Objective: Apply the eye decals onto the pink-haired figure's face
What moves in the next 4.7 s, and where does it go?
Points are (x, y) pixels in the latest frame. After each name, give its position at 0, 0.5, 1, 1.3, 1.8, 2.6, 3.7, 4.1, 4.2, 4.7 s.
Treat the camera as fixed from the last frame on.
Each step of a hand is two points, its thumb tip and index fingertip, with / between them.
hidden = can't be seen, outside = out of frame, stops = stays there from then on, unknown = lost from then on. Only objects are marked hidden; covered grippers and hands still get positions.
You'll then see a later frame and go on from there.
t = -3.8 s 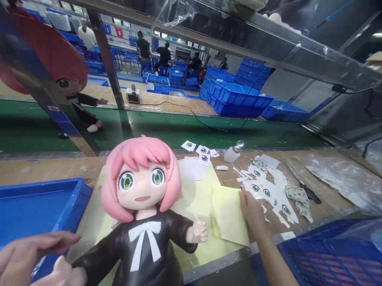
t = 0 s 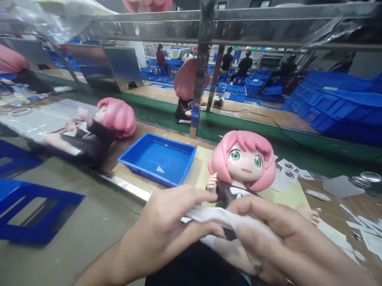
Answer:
white wiping cloth: (222, 218) (145, 225) (137, 266) (145, 235) (143, 233) (149, 212) (161, 243) (157, 266) (157, 249) (159, 235)
left hand: (220, 232)/(221, 206) (104, 229)/(115, 242) (95, 253)/(100, 280) (98, 257)/(92, 283) (106, 254)/(99, 265) (111, 234)/(112, 236) (116, 256)/(108, 282) (108, 272)/outside (115, 268)/outside (138, 245)/(137, 239)
right hand: (237, 230)/(224, 225) (115, 285)/(103, 266) (97, 268)/(109, 263) (95, 266)/(101, 252) (97, 266)/(113, 263) (109, 234)/(117, 242) (125, 267)/(122, 247) (116, 272)/(128, 258) (121, 256)/(133, 252) (139, 234)/(136, 249)

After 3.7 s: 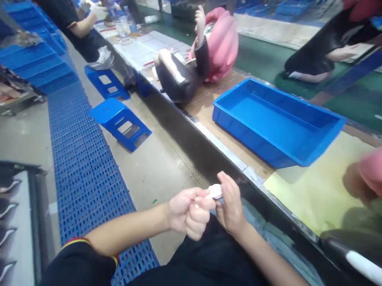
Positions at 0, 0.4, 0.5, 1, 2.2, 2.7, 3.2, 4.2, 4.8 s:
white wiping cloth: (214, 192) (222, 209) (221, 196) (210, 184) (211, 213) (220, 201) (218, 192) (222, 191) (219, 179)
left hand: (212, 189)/(200, 204) (221, 204)/(207, 231) (223, 203)/(206, 214) (203, 185)/(202, 180) (223, 210)/(209, 217) (209, 202)/(201, 207) (226, 207)/(218, 207) (226, 193)/(217, 202) (216, 177)/(214, 172)
right hand: (214, 202)/(219, 186) (232, 210)/(232, 201) (228, 195)/(231, 197) (210, 178)/(207, 188) (221, 211)/(217, 198) (227, 199)/(225, 206) (225, 190)/(228, 192) (226, 191)/(228, 192) (215, 170)/(215, 179)

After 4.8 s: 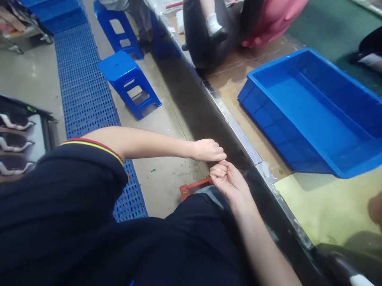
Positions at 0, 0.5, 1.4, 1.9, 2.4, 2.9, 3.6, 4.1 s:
white wiping cloth: (227, 165) (225, 157) (226, 170) (221, 166) (224, 163) (214, 187) (215, 166) (219, 160)
left hand: (219, 162)/(219, 157) (226, 163)/(216, 168) (210, 167)/(211, 173) (213, 166)/(215, 161) (223, 170)/(217, 169) (211, 190)/(203, 194) (210, 170)/(212, 164) (215, 170)/(213, 166)
right hand: (222, 155)/(219, 164) (235, 174)/(231, 166) (230, 171)/(228, 177) (220, 160)/(213, 169) (226, 168)/(227, 163) (217, 186)/(219, 184) (215, 160)/(209, 165) (220, 164)/(221, 157)

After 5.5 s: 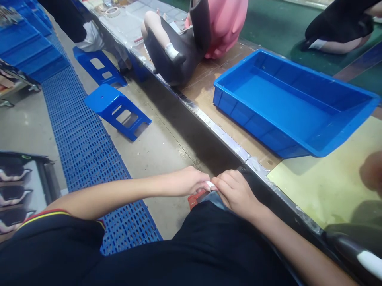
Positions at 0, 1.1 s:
white wiping cloth: (211, 186) (219, 180)
left hand: (210, 187)/(202, 194) (214, 175)/(215, 170)
right hand: (213, 186)/(212, 184) (212, 166)/(209, 172)

